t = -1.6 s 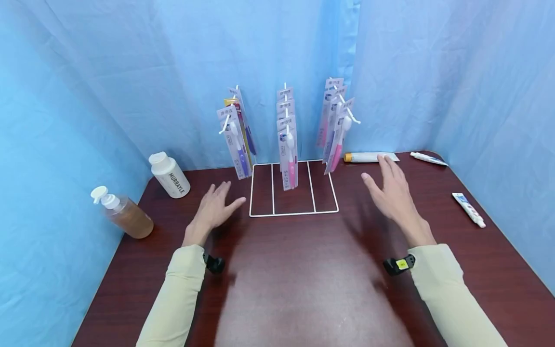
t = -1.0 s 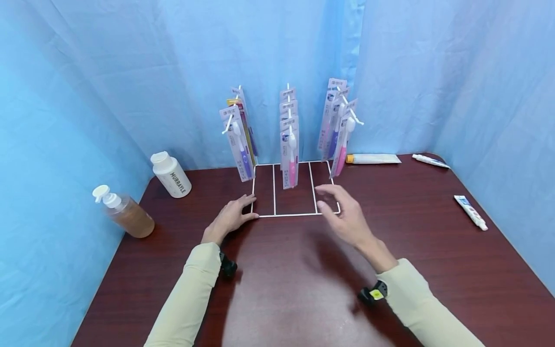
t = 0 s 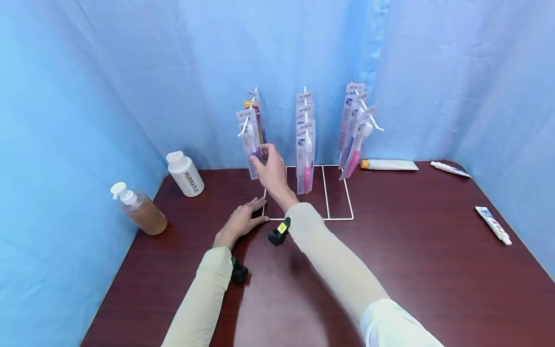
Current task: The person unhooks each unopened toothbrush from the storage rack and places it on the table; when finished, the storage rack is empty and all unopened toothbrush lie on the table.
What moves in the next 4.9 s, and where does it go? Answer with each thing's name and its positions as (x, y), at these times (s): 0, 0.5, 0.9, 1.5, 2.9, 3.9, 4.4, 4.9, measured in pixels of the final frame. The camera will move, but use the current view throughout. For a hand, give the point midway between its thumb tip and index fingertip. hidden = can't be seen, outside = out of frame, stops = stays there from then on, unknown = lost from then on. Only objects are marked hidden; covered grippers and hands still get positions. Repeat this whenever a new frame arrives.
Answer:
packaged purple toothbrush: (250, 145) (258, 151) (263, 158) (288, 198) (292, 259) stops
blue toothbrush in yellow package: (258, 128) (258, 128) (258, 128) (258, 128) (258, 128) (258, 128) (256, 136) (258, 141)
right hand: (261, 152) (270, 163) (280, 171) (295, 198) (302, 256) (265, 168) (268, 146) (264, 143)

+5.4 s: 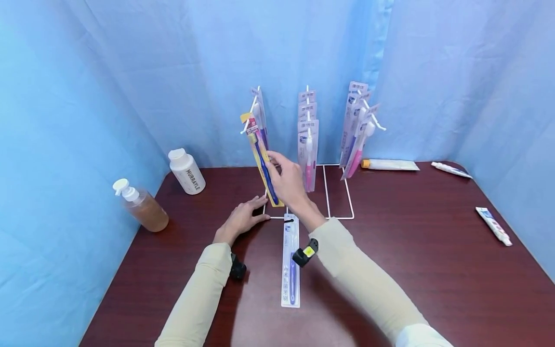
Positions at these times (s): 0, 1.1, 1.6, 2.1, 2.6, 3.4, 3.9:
blue toothbrush in yellow package: (263, 161) (308, 225) (312, 259) (308, 262) stops
right hand: (270, 157) (313, 219) (321, 250) (320, 253) (298, 217) (268, 140) (269, 123)

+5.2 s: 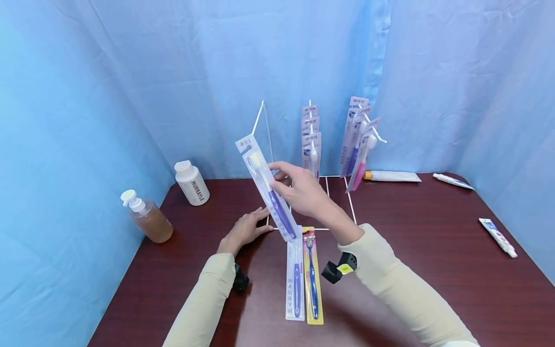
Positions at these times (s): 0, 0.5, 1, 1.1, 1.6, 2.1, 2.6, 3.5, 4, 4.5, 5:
packaged purple toothbrush: (268, 188) (291, 215) (330, 262) (336, 268) (328, 274) stops
packaged pink toothbrush: (311, 159) (311, 159) (311, 159) (311, 159) (311, 159) (311, 159) (311, 170) (331, 206) (353, 261) (347, 273) (346, 273)
right hand: (272, 176) (296, 203) (336, 245) (341, 251) (338, 256) (334, 211) (319, 174) (338, 206) (356, 249) (353, 261) (334, 205)

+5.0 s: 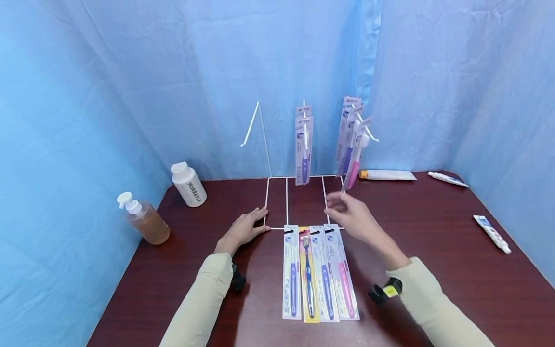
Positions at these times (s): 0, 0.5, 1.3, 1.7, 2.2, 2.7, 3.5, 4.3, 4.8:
packaged purple toothbrush: (304, 151) (304, 151) (306, 175) (306, 186) (327, 205) (363, 252) (357, 269) stops
packaged green toothbrush: (304, 111) (304, 111) (304, 111) (304, 111) (304, 111) (304, 111) (304, 111) (304, 111) (304, 139)
right hand: (329, 205) (317, 156) (314, 175) (315, 186) (336, 202) (367, 236) (362, 250) (318, 176) (315, 144)

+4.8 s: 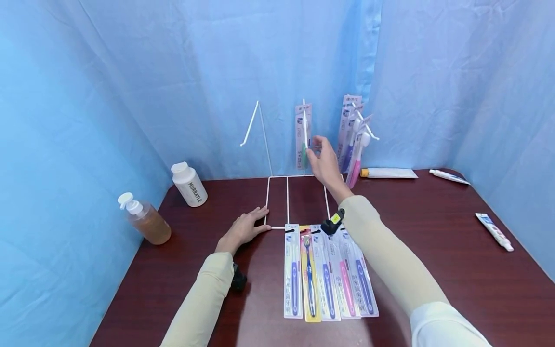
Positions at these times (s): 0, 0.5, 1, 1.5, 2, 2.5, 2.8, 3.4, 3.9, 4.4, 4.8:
packaged green toothbrush: (304, 138) (302, 143) (310, 179) (317, 190) (355, 222) (384, 258) (380, 262) (377, 267) stops
packaged pink toothbrush: (358, 153) (358, 153) (358, 153) (358, 153) (358, 153) (358, 153) (358, 153) (358, 153) (358, 153) (359, 159) (372, 177)
right hand: (315, 143) (312, 143) (318, 177) (323, 188) (359, 215) (387, 245) (383, 249) (383, 230) (371, 157) (367, 160) (379, 176)

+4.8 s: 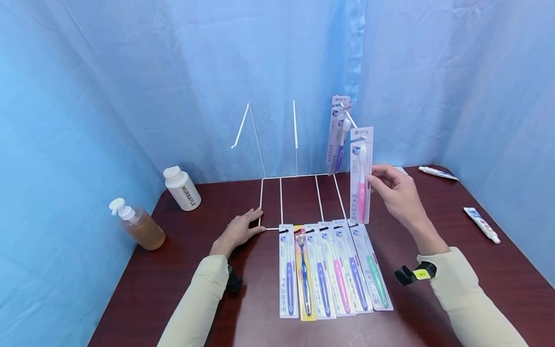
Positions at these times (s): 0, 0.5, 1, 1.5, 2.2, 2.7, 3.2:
packaged pink toothbrush: (361, 175) (382, 179) (397, 242) (390, 262) stops
right hand: (369, 174) (391, 179) (402, 226) (392, 245) (391, 231) (360, 157) (350, 135)

